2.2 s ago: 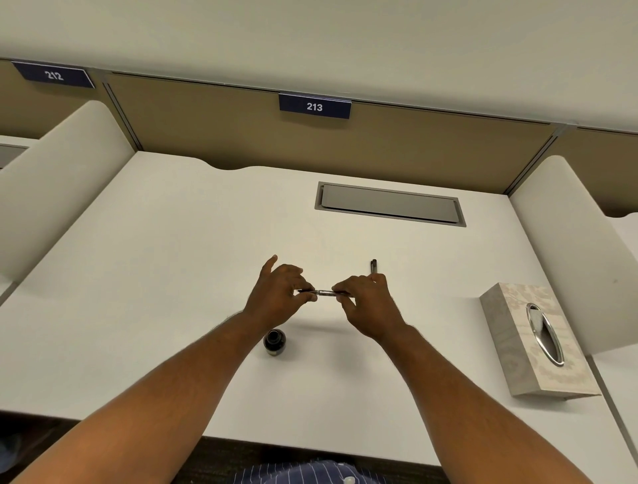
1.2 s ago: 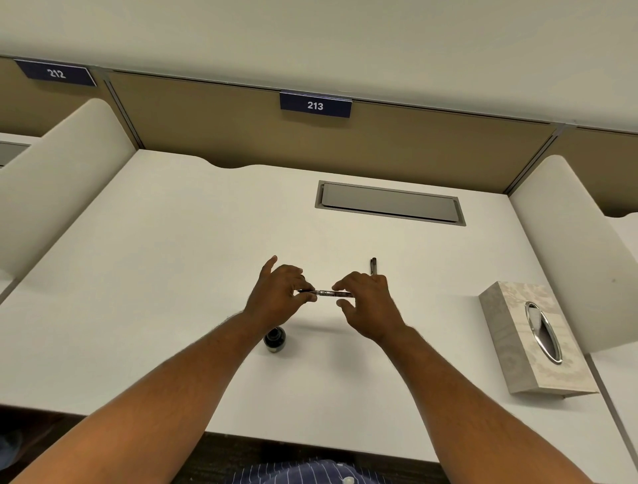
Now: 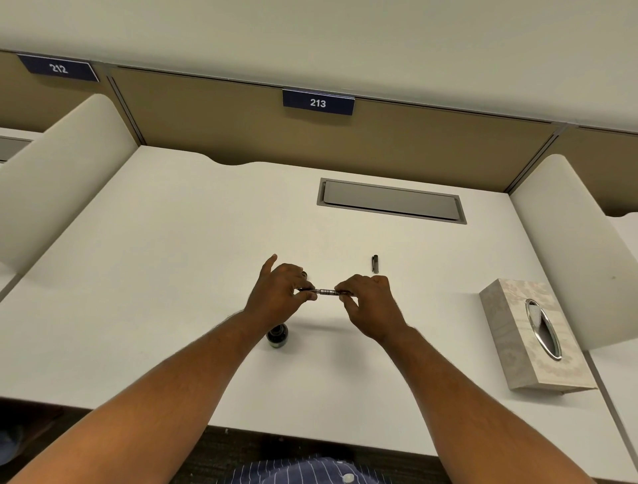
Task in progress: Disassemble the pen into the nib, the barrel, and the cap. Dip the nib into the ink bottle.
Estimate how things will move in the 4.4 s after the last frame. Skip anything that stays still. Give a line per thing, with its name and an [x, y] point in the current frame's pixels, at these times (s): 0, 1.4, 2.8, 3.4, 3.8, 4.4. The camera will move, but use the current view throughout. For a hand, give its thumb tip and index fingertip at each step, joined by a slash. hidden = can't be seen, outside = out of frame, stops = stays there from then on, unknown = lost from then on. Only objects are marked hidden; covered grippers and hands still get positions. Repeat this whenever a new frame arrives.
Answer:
black pen nib section with red-tipped converter: [312, 290] [311, 290] [314, 293] [301, 288] [298, 287] [282, 309]
silver pen barrel: [336, 292] [335, 292] [366, 305] [375, 314] [372, 316] [368, 319]
left hand: [314, 294]/[313, 291] [313, 292]/[314, 290] [303, 294]/[303, 292] [290, 294]/[287, 294] [292, 301]/[288, 297] [279, 323]/[275, 314]
right hand: [344, 296]/[338, 291] [344, 294]/[337, 290] [373, 313]/[367, 307] [378, 320]/[378, 315] [339, 295]/[338, 282] [293, 301]/[289, 296]

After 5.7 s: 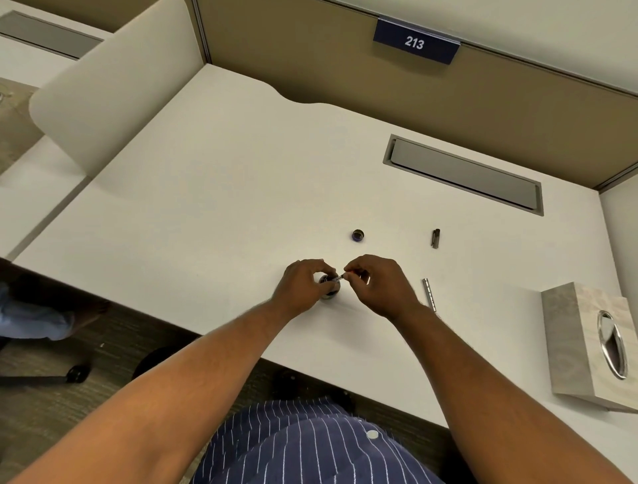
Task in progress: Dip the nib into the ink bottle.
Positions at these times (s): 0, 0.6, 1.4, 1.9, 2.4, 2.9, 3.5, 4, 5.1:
right hand: [348, 276]/[347, 272] [348, 275]/[346, 273] [350, 279]/[347, 274] [348, 275]/[356, 279] [349, 278]/[347, 272] [347, 276]/[350, 270] [345, 274]/[352, 275] [346, 273]/[358, 282] [349, 274]/[349, 275]

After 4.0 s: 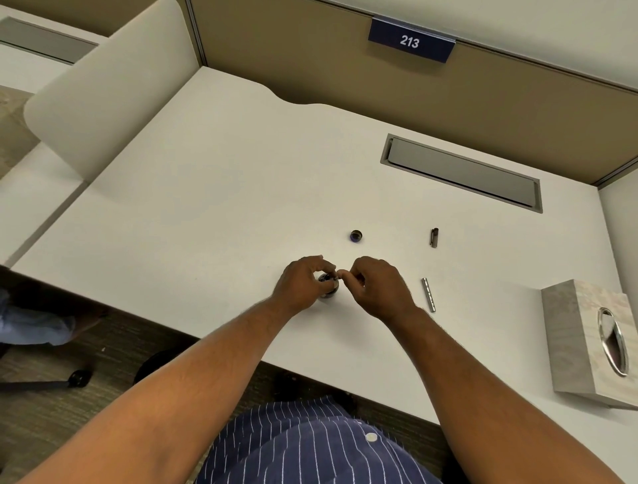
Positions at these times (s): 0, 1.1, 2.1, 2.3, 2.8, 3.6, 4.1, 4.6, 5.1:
black pen nib section with red-tipped converter: [334, 276] [335, 277] [335, 276] [334, 276] [334, 275] [335, 273] [341, 268] [363, 265] [398, 250]
left hand: [334, 285]/[335, 274] [335, 284]/[335, 273] [335, 283]/[335, 275] [334, 283]/[334, 274] [334, 283]/[334, 274] [332, 279]/[331, 260] [331, 279]/[330, 253] [340, 279]/[340, 250] [371, 264]/[366, 240]
right hand: [344, 274]/[356, 283] [347, 275]/[347, 276] [343, 278]/[349, 274] [346, 277]/[344, 273] [343, 277]/[346, 267] [348, 271]/[349, 270] [360, 266]/[361, 263] [386, 263]/[385, 263] [425, 253]/[423, 256]

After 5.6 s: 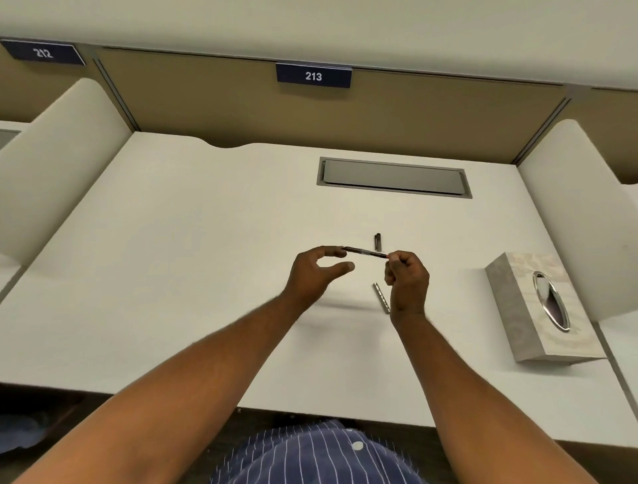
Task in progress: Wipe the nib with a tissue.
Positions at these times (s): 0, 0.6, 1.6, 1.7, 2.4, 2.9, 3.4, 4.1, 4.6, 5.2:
black pen nib section with red-tipped converter: [366, 252] [392, 258] [447, 279] [455, 281] [451, 279] [453, 277] [452, 275] [460, 273] [468, 259] [404, 250]
white tissue: hidden hidden hidden hidden hidden hidden hidden [553, 268] [490, 247] [409, 236]
left hand: [353, 264]/[347, 254] [386, 252]/[384, 250] [455, 273]/[449, 272] [462, 274]/[455, 274] [457, 272]/[450, 272] [459, 270]/[452, 270] [458, 268]/[451, 268] [467, 265]/[460, 264] [470, 250]/[465, 248] [404, 240]/[397, 242]
right hand: [392, 259]/[389, 261] [408, 277]/[406, 277] [540, 290]/[542, 285] [550, 293]/[552, 289] [547, 282]/[551, 281] [546, 284]/[540, 290] [543, 281]/[539, 292] [577, 264]/[574, 269] [497, 242]/[506, 232] [409, 232]/[412, 219]

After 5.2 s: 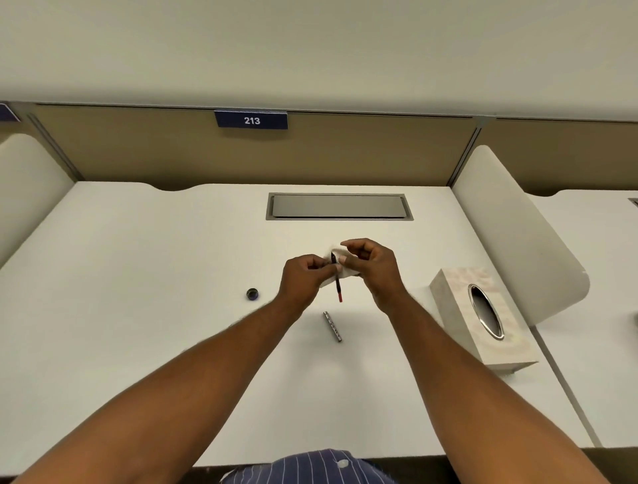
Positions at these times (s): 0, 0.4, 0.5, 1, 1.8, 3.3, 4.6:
black pen nib section with red-tipped converter: [337, 277] [285, 261] [275, 255] [254, 258] [235, 277] [262, 251] [269, 232]
white tissue: [341, 263] [292, 246] [284, 237] [253, 243] [229, 260] [252, 252] [255, 236]
left hand: [336, 268]/[330, 271] [283, 249]/[270, 245] [275, 246]/[261, 240] [231, 259]/[241, 251] [215, 264]/[211, 264] [234, 247]/[239, 239] [248, 226]/[249, 222]
right hand: [341, 260]/[343, 247] [294, 265]/[304, 263] [280, 266]/[287, 259] [256, 266]/[255, 261] [236, 285]/[235, 284] [267, 262]/[265, 256] [273, 242]/[273, 237]

